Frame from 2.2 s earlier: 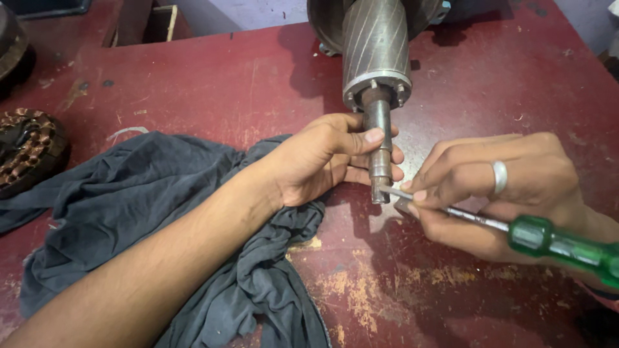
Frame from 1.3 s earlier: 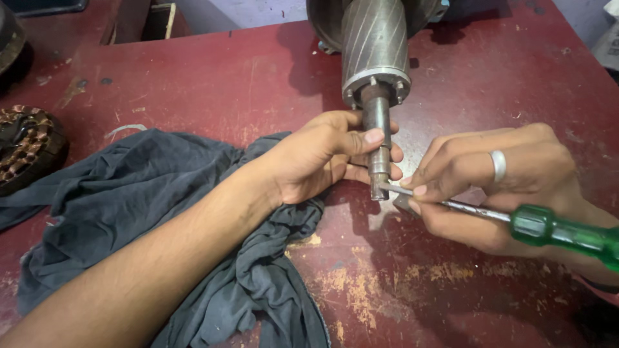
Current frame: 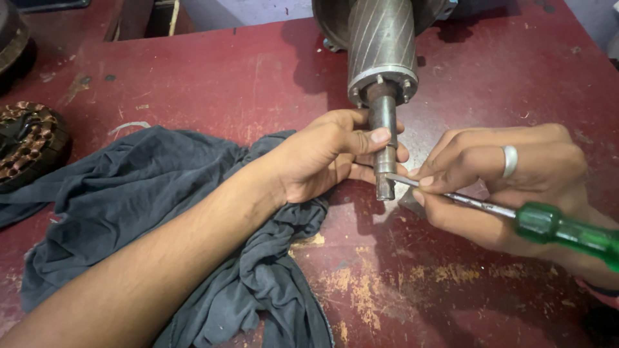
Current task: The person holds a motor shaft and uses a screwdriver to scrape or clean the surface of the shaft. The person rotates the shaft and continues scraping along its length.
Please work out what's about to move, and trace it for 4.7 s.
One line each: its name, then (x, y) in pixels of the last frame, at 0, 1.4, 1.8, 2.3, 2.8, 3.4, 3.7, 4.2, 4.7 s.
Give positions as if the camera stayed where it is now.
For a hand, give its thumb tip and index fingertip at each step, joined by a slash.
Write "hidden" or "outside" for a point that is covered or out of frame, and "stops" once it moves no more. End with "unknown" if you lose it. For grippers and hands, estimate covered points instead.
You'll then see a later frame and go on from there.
green-handled screwdriver: (522, 218) (526, 232) (511, 240) (496, 264) (508, 266) (517, 236) (523, 220) (524, 212) (527, 207)
right hand: (427, 196)/(437, 197) (431, 199)/(447, 201) (426, 195)/(443, 206) (403, 198)/(424, 209) (416, 200)/(432, 210) (425, 208)/(441, 207) (425, 193)/(441, 200) (426, 193)/(439, 198) (432, 196)/(442, 200)

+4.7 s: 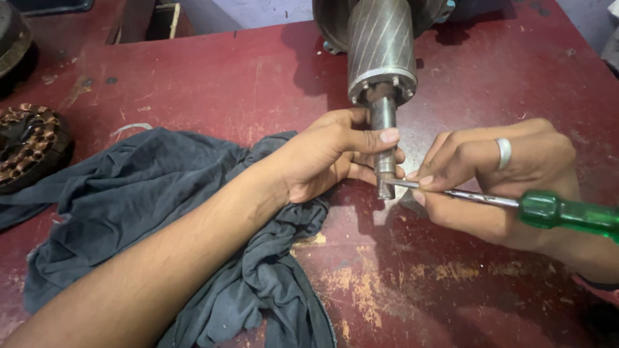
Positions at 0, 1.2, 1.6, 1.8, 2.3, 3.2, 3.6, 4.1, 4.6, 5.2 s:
green-handled screwdriver: (524, 206) (531, 215) (530, 190) (533, 196) (537, 194) (536, 185) (533, 217) (520, 207) (521, 220) (486, 269)
right hand: (431, 196)/(441, 199) (432, 204)/(442, 208) (437, 193)/(443, 190) (436, 197)/(439, 191) (433, 197)/(436, 191) (426, 186)/(436, 188) (420, 199)/(436, 199) (420, 204)/(426, 202) (420, 199)/(429, 201) (403, 212)/(422, 211)

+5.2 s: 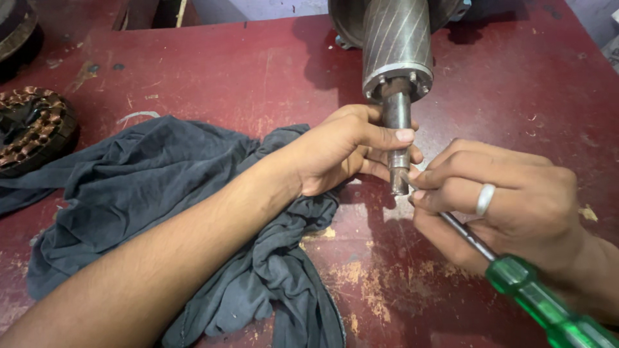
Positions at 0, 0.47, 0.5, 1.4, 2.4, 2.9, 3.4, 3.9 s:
green-handled screwdriver: (501, 267) (516, 271) (518, 266) (513, 253) (513, 272) (513, 255) (514, 250) (525, 249)
right hand: (416, 208)/(436, 208) (423, 193)/(437, 201) (423, 190)/(437, 200) (425, 193)/(439, 198) (419, 194)/(435, 201) (424, 194)/(441, 202) (421, 196)/(440, 204) (427, 195)/(448, 202)

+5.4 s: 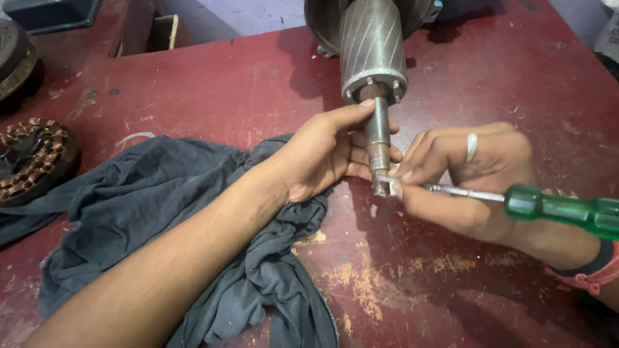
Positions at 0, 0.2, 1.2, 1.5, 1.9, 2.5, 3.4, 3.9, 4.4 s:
green-handled screwdriver: (511, 200) (505, 196) (515, 209) (514, 207) (513, 209) (513, 189) (517, 208) (512, 217) (511, 216)
left hand: (365, 104)/(395, 130) (370, 108)/(397, 129) (382, 145)/(397, 127) stops
right hand: (410, 190)/(421, 193) (406, 190)/(416, 191) (408, 190)/(417, 194) (410, 193)/(420, 194) (410, 193)/(418, 195) (407, 178)/(411, 177) (408, 183)/(413, 182) (400, 189)/(406, 190) (400, 187)/(411, 187)

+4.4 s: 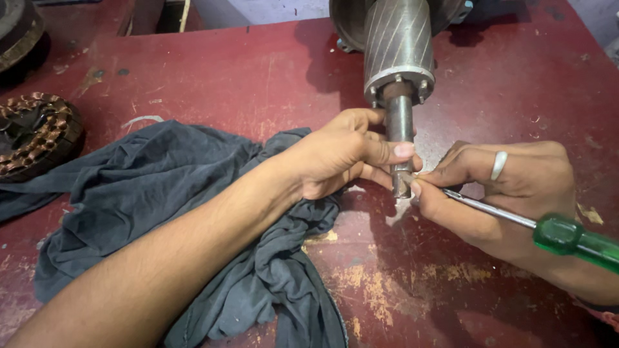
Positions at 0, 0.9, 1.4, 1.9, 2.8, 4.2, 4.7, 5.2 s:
green-handled screwdriver: (541, 228) (556, 190) (552, 177) (552, 167) (533, 249) hidden hidden hidden
left hand: (408, 148)/(411, 133) (410, 146)/(411, 133) (411, 145)/(411, 133) (409, 146)/(412, 132) (411, 144)/(412, 136) (399, 114)/(396, 137) (402, 132)/(413, 137) (404, 134)/(410, 132)
right hand: (422, 191)/(433, 191) (430, 190)/(434, 191) (431, 190)/(437, 201) (428, 170)/(439, 191) (425, 189)/(428, 191) (451, 122)/(453, 130) (440, 132)/(443, 131) (439, 135)/(443, 134)

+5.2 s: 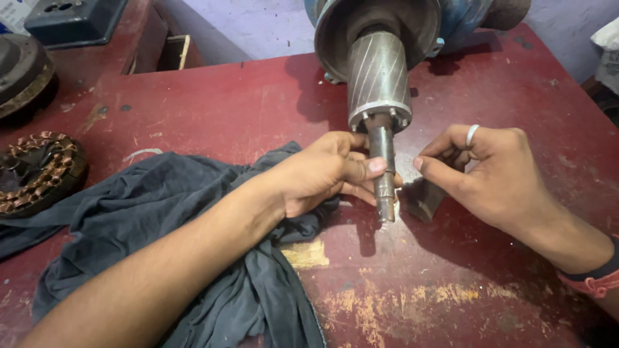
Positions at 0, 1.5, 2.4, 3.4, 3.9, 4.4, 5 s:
left hand: (386, 162)/(394, 158) (383, 162)/(393, 158) (383, 151)/(394, 152) (391, 147)/(391, 159) (389, 152)/(394, 159) stops
right hand: (421, 160)/(425, 159) (402, 183)/(404, 184) (396, 183)/(401, 207) (412, 175)/(408, 188) (412, 179)/(406, 187) (463, 239)/(465, 243) (460, 211)/(461, 213)

